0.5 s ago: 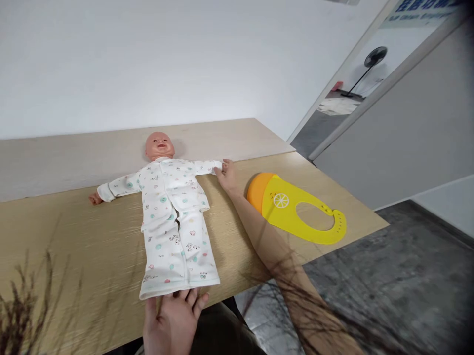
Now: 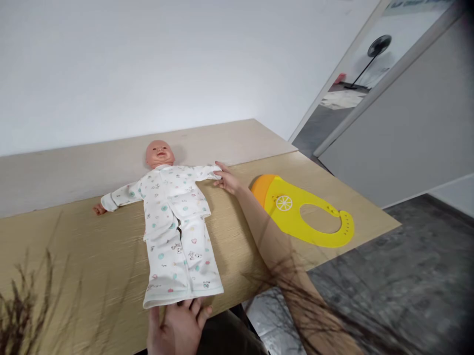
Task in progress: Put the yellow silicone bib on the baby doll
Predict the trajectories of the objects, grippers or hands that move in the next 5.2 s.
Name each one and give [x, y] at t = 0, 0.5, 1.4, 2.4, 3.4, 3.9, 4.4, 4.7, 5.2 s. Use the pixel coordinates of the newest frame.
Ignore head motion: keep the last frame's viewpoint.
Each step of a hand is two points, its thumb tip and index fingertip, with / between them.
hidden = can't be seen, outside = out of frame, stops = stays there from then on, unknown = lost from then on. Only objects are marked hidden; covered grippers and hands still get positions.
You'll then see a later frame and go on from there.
baby doll in white pajamas: [173, 201] [173, 201] [172, 202] [173, 212] stops
right hand: [214, 173]/[215, 163] [213, 174]/[211, 165] [215, 176]/[218, 165] [224, 196]/[225, 185] [193, 323]/[190, 291] [191, 311]/[185, 281] [203, 317]/[192, 285] [200, 301]/[192, 277] [197, 299]/[191, 283]

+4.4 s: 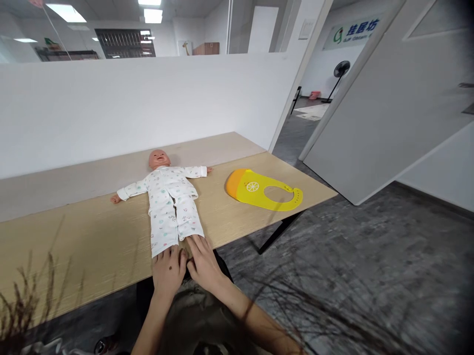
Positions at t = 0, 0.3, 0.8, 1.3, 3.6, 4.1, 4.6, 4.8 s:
yellow silicone bib: [254, 187] [254, 187] [254, 187] [254, 187] [254, 187] [255, 186] [252, 179] [248, 170]
left hand: [181, 251]/[177, 248] [181, 251]/[177, 248] [183, 251]/[180, 247] [184, 250]/[181, 247] [186, 251]/[182, 244] [186, 251]/[183, 244] [191, 264]/[191, 250] [196, 270]/[198, 254]
right hand: [193, 259]/[185, 239] [191, 251]/[185, 236] stops

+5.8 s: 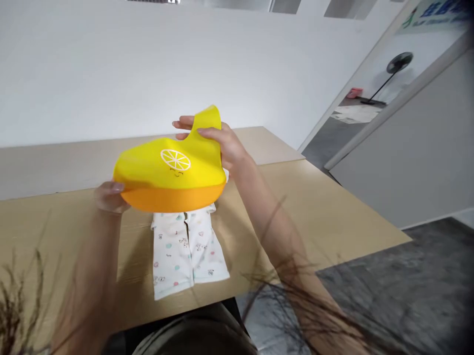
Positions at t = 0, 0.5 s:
left hand: [122, 179]/[128, 171] [137, 146]/[147, 144]

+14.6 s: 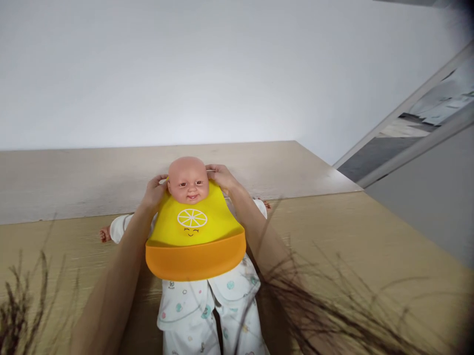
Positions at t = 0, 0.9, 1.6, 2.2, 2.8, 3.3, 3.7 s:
left hand: [176, 183]/[172, 179] [173, 189]/[175, 182] [171, 190]/[172, 187] [171, 195]/[169, 187] [146, 211]/[152, 203] [155, 242]/[151, 224] [149, 321]/[145, 287]
right hand: [205, 179]/[197, 173] [206, 180]/[201, 179] [207, 182]/[202, 182] [207, 194]/[202, 183] [230, 207]/[225, 194] [232, 236]/[233, 213] [248, 295]/[246, 266]

